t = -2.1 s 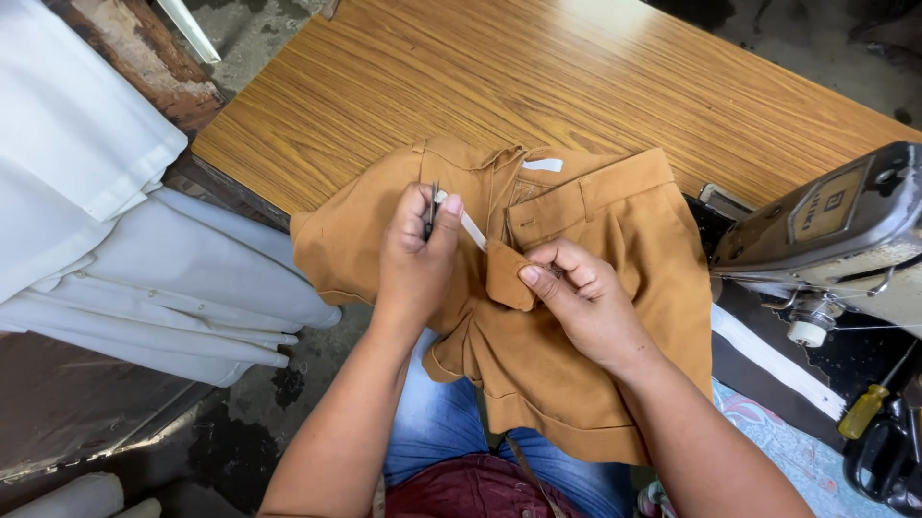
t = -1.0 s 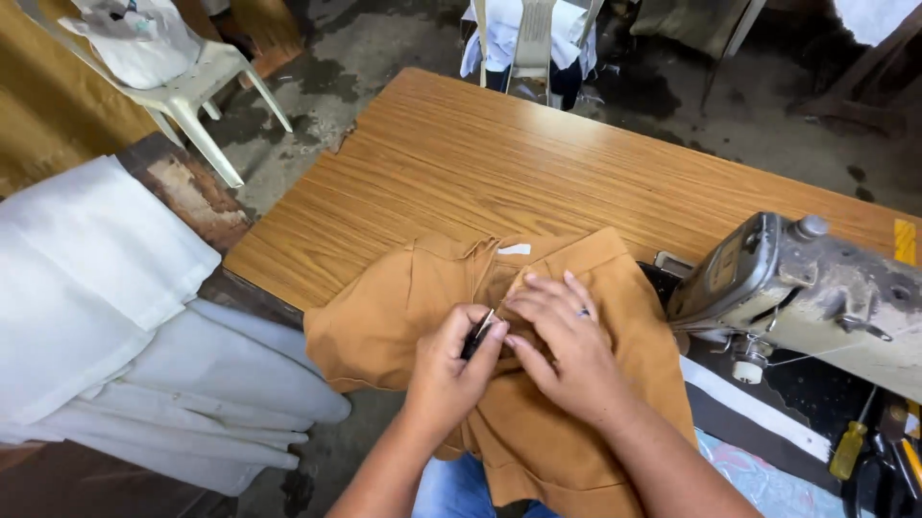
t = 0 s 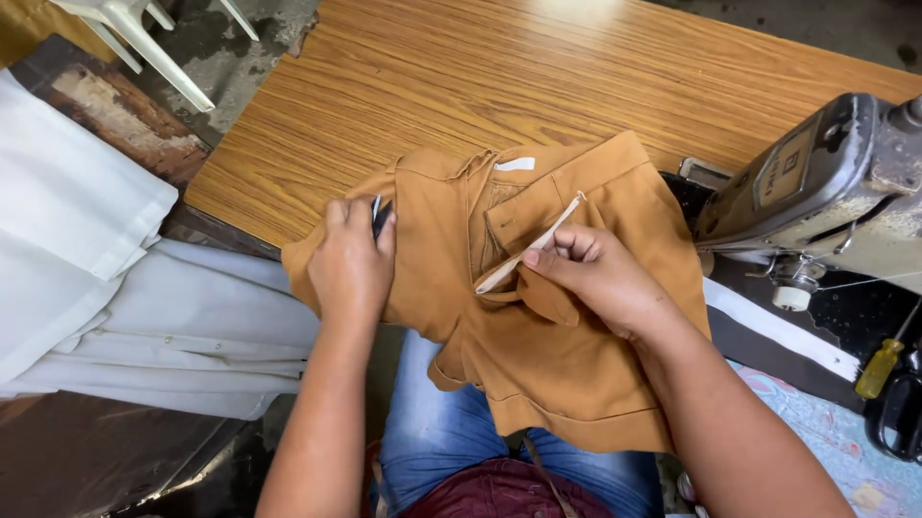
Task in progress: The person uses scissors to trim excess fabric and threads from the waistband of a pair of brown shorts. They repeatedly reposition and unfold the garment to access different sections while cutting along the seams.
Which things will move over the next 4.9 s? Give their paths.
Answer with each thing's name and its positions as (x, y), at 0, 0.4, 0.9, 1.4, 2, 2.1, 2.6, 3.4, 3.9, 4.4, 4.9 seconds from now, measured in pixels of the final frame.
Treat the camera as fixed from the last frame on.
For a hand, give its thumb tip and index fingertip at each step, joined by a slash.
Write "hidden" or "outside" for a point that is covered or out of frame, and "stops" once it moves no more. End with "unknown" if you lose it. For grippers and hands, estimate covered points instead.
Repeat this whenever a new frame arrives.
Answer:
brown shorts: (504, 288) (493, 271) (509, 250) (502, 245) (501, 247) (501, 248) (494, 251) (486, 246) (479, 249) stops
small black thread snips: (379, 217) (446, 132) (481, 258) (473, 265) (471, 263) (462, 264) (463, 266) (497, 276) stops
left hand: (389, 222)/(371, 213) (441, 144)/(435, 134) (515, 250)/(505, 245) (507, 257)/(502, 247) (500, 250)/(492, 248) (494, 246)/(487, 245) (500, 248)/(491, 249) (513, 282)/(501, 259) (511, 275)/(503, 255) stops
right hand: (528, 257)/(536, 269) (539, 231)/(559, 259) (543, 228)/(557, 262) (517, 251)/(516, 256) (516, 265)/(516, 250) (515, 266)/(515, 252) (508, 272)/(502, 268) (518, 256)/(504, 226) (514, 266)/(498, 233) stops

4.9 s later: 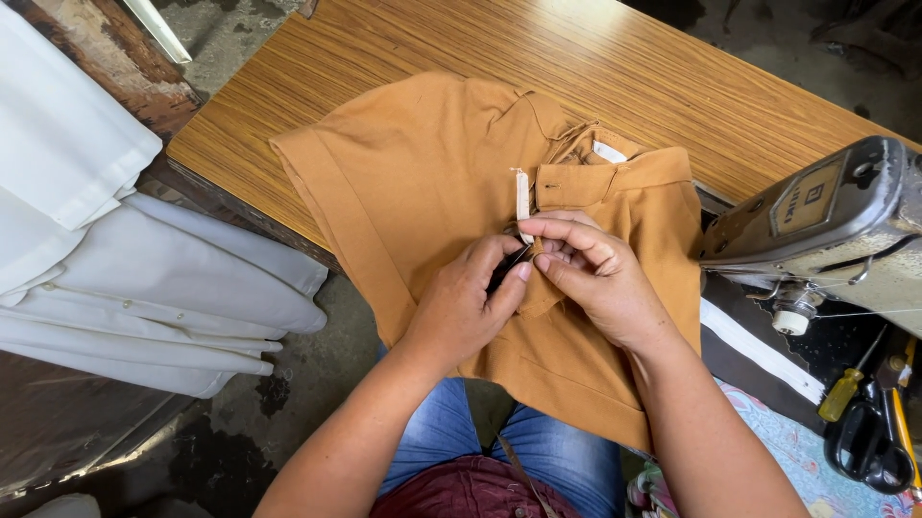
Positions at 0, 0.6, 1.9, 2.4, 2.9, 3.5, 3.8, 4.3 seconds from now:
brown shorts: (497, 239) (498, 239) (520, 269) (519, 258) (514, 247) (504, 229) (510, 244) (521, 248)
small black thread snips: (510, 265) (513, 264) (508, 276) (503, 263) (492, 256) (490, 259) (491, 275) (490, 239)
left hand: (528, 268)/(520, 249) (530, 268)/(523, 246) (531, 270)/(531, 260) (523, 260)/(525, 256) (516, 252)/(510, 259) (515, 254)/(512, 262) (503, 257)/(499, 262) (514, 243)/(512, 254)
right hand: (533, 261)/(522, 225) (534, 262)/(522, 226) (537, 270)/(522, 233) (544, 259)/(526, 228) (533, 251)/(553, 251) (526, 262)/(537, 280) (536, 264)/(545, 287) (537, 244)/(535, 262)

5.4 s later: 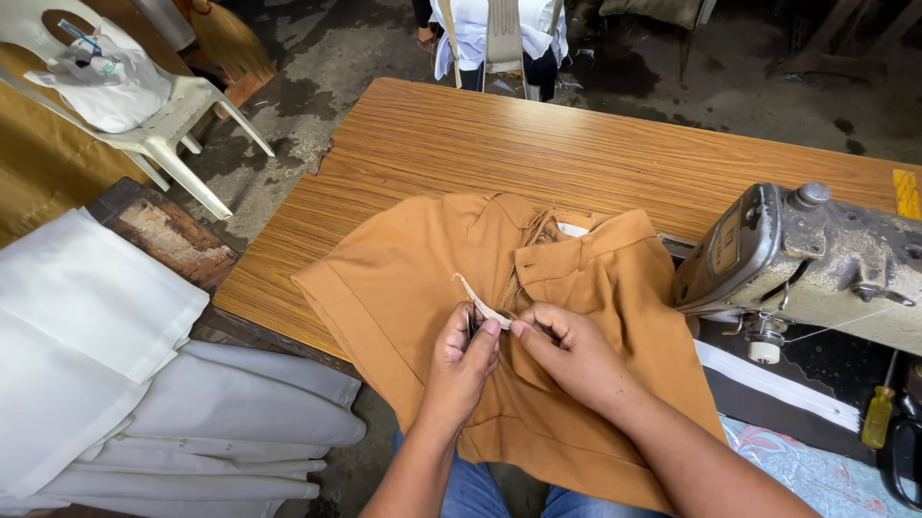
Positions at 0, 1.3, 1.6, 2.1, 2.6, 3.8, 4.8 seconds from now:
brown shorts: (504, 328) (501, 327) (499, 327) (501, 326) (503, 325) (477, 322) (480, 321)
small black thread snips: (473, 324) (470, 328) (470, 327) (471, 312) (486, 331) (491, 320) (492, 321)
left hand: (495, 322)/(491, 332) (492, 319)/(495, 327) (491, 319)/(493, 327) (491, 297)/(494, 305) (510, 315)/(506, 322) stops
right hand: (516, 326)/(523, 344) (513, 336)/(509, 320) (513, 345)/(508, 321) (518, 337)/(517, 324) (519, 330)/(516, 310) (515, 321)/(518, 320) (521, 322)/(522, 325)

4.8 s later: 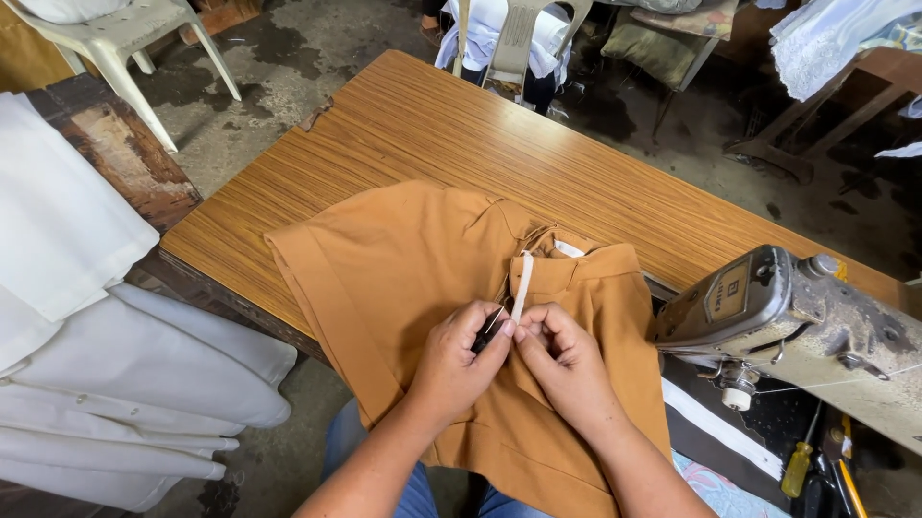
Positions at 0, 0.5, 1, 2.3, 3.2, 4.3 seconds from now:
small black thread snips: (488, 327) (479, 319) (497, 321) (496, 344) (500, 337) (494, 346)
left hand: (507, 328)/(500, 324) (502, 311)/(503, 314) (523, 331)/(513, 314) (520, 345)/(508, 327) stops
right hand: (517, 333)/(517, 336) (517, 336)/(514, 317) (529, 322)/(527, 320) (527, 320)/(521, 317) (536, 310)/(530, 311) (519, 337)/(514, 316)

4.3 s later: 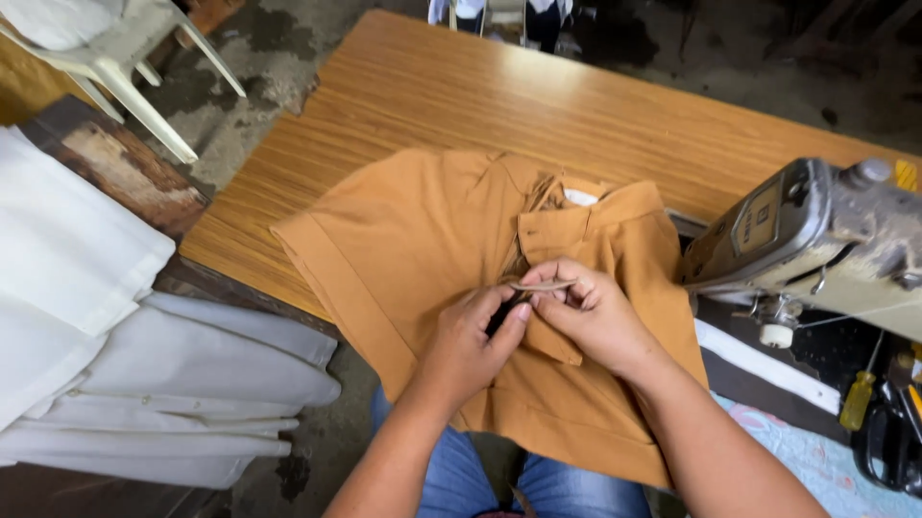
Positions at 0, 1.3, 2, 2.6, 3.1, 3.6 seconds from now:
brown shorts: (497, 295) (493, 293) (497, 293) (497, 292) (493, 298) (478, 300)
small black thread snips: (501, 312) (481, 310) (486, 313) (441, 285) stops
left hand: (525, 306)/(518, 298) (503, 306)/(498, 298) (515, 309)/(505, 298) (462, 272)/(464, 276) (463, 269)/(468, 273) (462, 273)/(461, 286)
right hand: (530, 300)/(522, 278) (515, 306)/(517, 301) (512, 306)/(502, 307) (493, 314)/(487, 314) (511, 294)/(510, 287) (521, 299)/(561, 193)

